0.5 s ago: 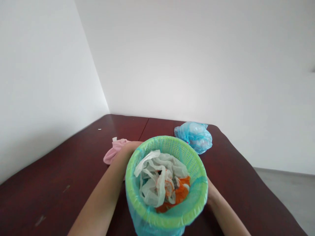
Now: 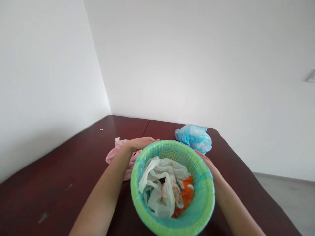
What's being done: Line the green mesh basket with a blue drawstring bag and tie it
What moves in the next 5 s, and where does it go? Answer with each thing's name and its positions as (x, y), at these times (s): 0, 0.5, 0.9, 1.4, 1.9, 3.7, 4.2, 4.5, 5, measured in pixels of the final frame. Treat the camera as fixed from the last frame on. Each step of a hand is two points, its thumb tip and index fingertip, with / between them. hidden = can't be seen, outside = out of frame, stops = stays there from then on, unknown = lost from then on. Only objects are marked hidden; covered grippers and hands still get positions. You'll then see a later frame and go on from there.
blue drawstring bag: (172, 187) (171, 170) (163, 165) (157, 140) (164, 137) (164, 139) (173, 142) (166, 143) (159, 140)
green mesh basket: (172, 187) (171, 171) (162, 166) (155, 156) stops
crumpled white and orange plastic: (166, 186) (166, 170) (157, 163) (151, 142) (151, 142) (153, 146) (162, 147) (154, 149) (154, 147)
left hand: (163, 147)/(159, 151) (159, 136)/(150, 137) (143, 133)/(139, 134) unknown
right hand: (191, 152)/(189, 154) (187, 141)/(182, 135) (190, 150)/(190, 150) (190, 140)/(193, 137) (193, 132)/(196, 130) unknown

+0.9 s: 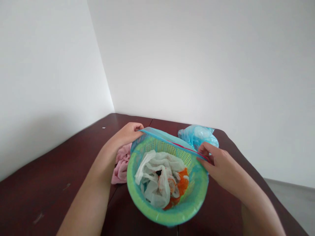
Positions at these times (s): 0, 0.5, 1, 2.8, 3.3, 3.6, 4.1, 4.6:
blue drawstring bag: (168, 174) (161, 145) (170, 143) (171, 147) (181, 150) (173, 152) (164, 148) (178, 149)
green mesh basket: (167, 180) (159, 167) stops
crumpled white and orange plastic: (161, 178) (155, 151) (155, 151) (157, 155) (168, 155) (159, 160) (158, 160) hidden
right hand: (201, 158)/(200, 157) (201, 146)/(205, 143) (206, 139)/(209, 136) unknown

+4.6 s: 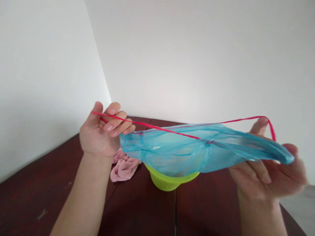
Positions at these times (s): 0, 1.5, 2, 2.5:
blue drawstring bag: (190, 149) (178, 154) (179, 153) (183, 153)
crumpled white and orange plastic: hidden (162, 155) (166, 163) (165, 160)
left hand: (100, 100)/(106, 115) (117, 98)/(131, 113) (111, 99)/(128, 124) (115, 98)/(122, 129)
right hand: (286, 145)/(273, 129) outside/(220, 123) outside/(247, 139) unknown

